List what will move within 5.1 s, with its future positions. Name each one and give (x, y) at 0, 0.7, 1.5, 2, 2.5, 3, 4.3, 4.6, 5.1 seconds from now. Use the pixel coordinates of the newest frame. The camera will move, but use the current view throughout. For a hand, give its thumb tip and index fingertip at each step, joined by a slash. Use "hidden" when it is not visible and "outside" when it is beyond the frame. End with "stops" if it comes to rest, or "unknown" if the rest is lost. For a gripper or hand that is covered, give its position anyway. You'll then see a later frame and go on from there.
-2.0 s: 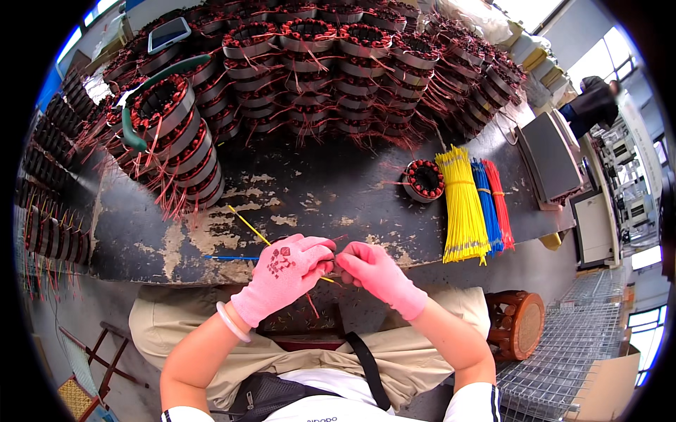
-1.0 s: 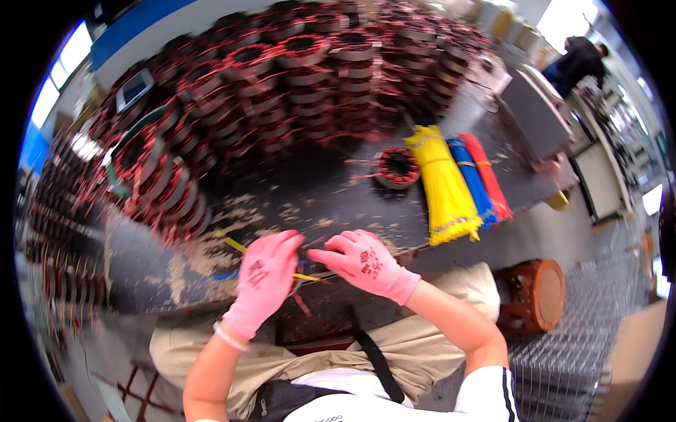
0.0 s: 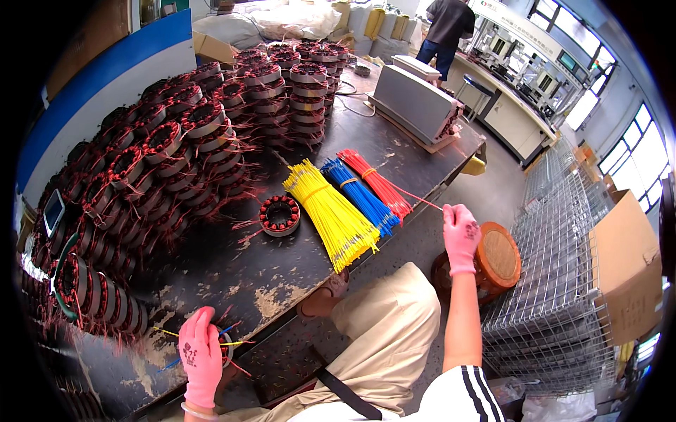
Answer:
red lead wire: (412, 195) (194, 338) (179, 352) (185, 347) stops
left hand: (213, 330)/(208, 311) (209, 329)/(204, 310) (223, 329)/(222, 322) (236, 327)/(230, 320) stops
right hand: (445, 206)/(450, 215) (232, 314)/(240, 316) (237, 317)/(232, 311) (234, 309)/(235, 309) (245, 323)/(247, 326) (241, 319)/(242, 319) (248, 318)/(238, 306) (251, 313)/(257, 318) (246, 326)/(245, 315)

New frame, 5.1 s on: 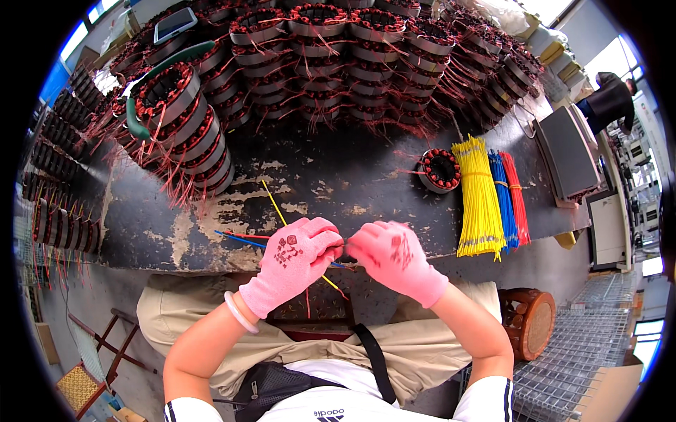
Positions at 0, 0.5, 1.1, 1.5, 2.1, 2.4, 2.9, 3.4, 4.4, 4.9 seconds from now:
wound stator with yellow and blue leads: hidden hidden (300, 257) (309, 258) (325, 252) (319, 249) (289, 233) stops
red lead wire: (260, 237) (261, 238) (311, 248) (334, 240) (341, 234) (344, 232) (308, 215) (312, 216) (306, 207) (306, 209)
green-handled cutting pliers: (144, 89) (144, 89) (144, 89) (144, 89) (155, 96) (161, 8) (385, 254) (361, 252) (370, 250) (363, 249)
left hand: (331, 252)/(336, 243) (337, 253)/(337, 245) (294, 288)/(315, 233) (313, 286)/(325, 227) (334, 278)/(333, 220) (331, 277)/(329, 219) (300, 264)/(302, 203) (298, 265)/(303, 204) (304, 259)/(294, 197) (304, 259)/(296, 197)
right hand: (349, 253)/(354, 242) (352, 255)/(349, 241) (354, 252)/(339, 243) (350, 190)/(345, 166) (157, 128)/(202, 60) (169, 10)/(190, 31) (389, 267)/(368, 268) (369, 255)/(348, 267) (377, 248)/(358, 262) (370, 249)/(352, 264)

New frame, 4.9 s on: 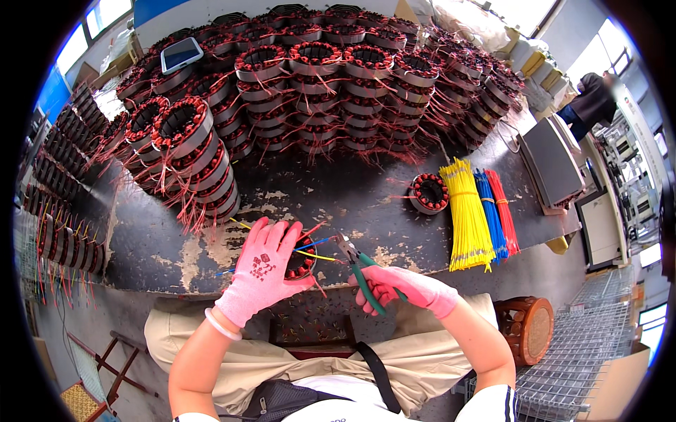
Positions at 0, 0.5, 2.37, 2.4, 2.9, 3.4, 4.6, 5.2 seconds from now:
wound stator with yellow and blue leads: (293, 258) (289, 254) (291, 252) (291, 251) (297, 250) (293, 252) (107, 278) (41, 226)
red lead wire: (307, 234) (292, 225) (284, 270) (286, 270) (298, 297) (293, 306) hidden hidden
green-handled cutting pliers: (361, 269) (367, 266) (371, 215) (375, 219) (194, 92) (174, 116) stops
left hand: (307, 280)/(298, 224) (304, 281)/(279, 225) (314, 274)/(268, 234) (315, 274)/(269, 234) (319, 272)/(275, 231) (315, 274)/(273, 232) (141, 305)/(90, 235) (46, 236)/(33, 206)
right hand: (368, 269)/(352, 283) (372, 268)/(355, 282) (375, 242)/(390, 207) (378, 240)/(394, 201) (208, 124)/(222, 65) (221, 181)/(193, 162) (335, 244)/(329, 231) (328, 248)/(320, 235)

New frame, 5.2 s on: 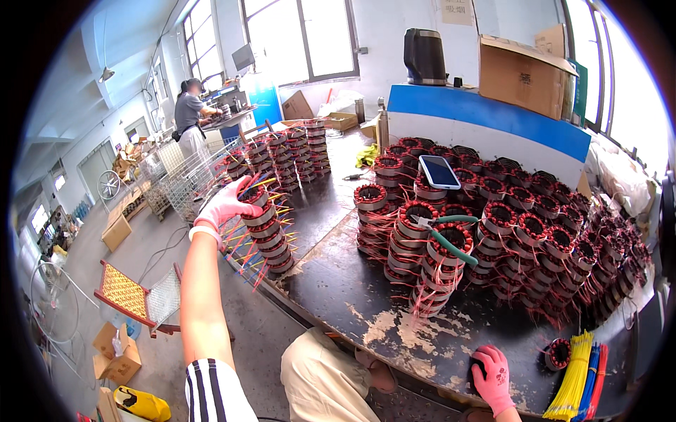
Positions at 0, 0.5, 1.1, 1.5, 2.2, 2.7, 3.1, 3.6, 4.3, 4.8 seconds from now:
wound stator with yellow and blue leads: (254, 198) (256, 198) (262, 200) (263, 201) (258, 199) (240, 196) (220, 192) (203, 182) (214, 177) (213, 176)
stack of stators with coloured leads: (269, 234) (269, 234) (269, 234) (275, 234) (270, 231) (250, 226) (230, 218) (214, 209) (226, 201) (231, 197)
left hand: (259, 211)/(251, 177) (263, 209)/(252, 181) (281, 239)/(273, 222) (299, 264)/(265, 256) (294, 260)/(255, 250) (274, 254)/(240, 240) (252, 246)/(224, 230) (230, 239)/(209, 222) (237, 232)/(220, 213) (228, 239)/(214, 228)
right hand: (474, 369)/(475, 357) (474, 369)/(475, 357) (476, 370)/(478, 357) (479, 369)/(480, 356) (400, 375)/(396, 363) (325, 329)/(323, 315) (299, 314)/(303, 291) (293, 316)/(297, 293) unknown

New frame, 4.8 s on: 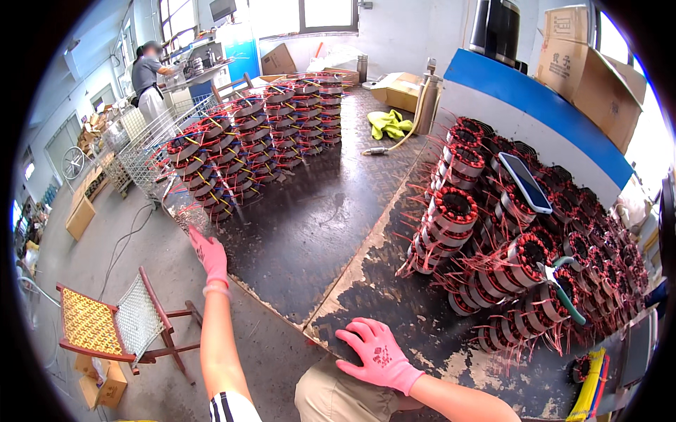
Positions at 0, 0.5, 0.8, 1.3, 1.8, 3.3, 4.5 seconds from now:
wound stator with red coils: (579, 369) (579, 369) (579, 369) (575, 359) (527, 389) (527, 398) (513, 405)
yellow lead wire: hidden hidden hidden hidden hidden (583, 395) (510, 394)
left hand: (210, 238)/(189, 224) (452, 399)/(468, 382) (490, 387)/(504, 369) (489, 384)/(502, 367) (512, 420)/(538, 396) (517, 414)/(536, 397) (523, 396)/(532, 386)
right hand: (340, 362)/(340, 332) (449, 398)/(448, 387) (573, 381)/(586, 366) (565, 370)/(574, 360) (522, 408)/(530, 393) (575, 416)/outside (520, 413)/(521, 408)

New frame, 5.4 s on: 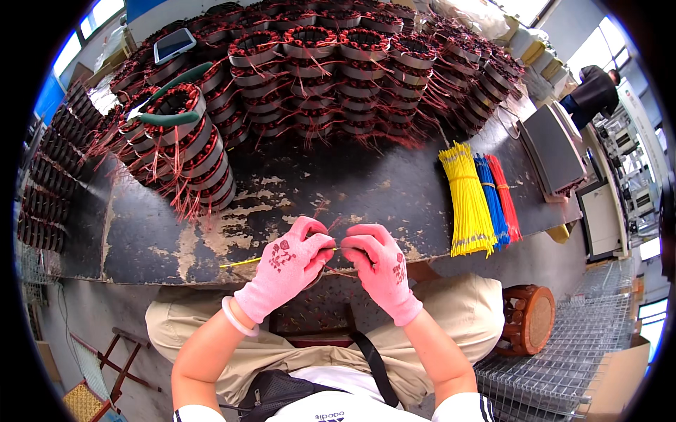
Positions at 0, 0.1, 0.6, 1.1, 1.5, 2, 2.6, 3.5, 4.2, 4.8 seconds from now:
wound stator with red coils: (306, 269) (310, 265) (315, 264) (320, 263) stops
right hand: (347, 252)/(348, 242) (347, 251)/(345, 241) (346, 244)/(344, 238) (346, 257)/(344, 234) (351, 260)/(346, 256) (351, 244)/(356, 242) (345, 259)/(347, 248) (348, 260)/(343, 270) (344, 260)/(351, 247) (345, 267)/(352, 258)

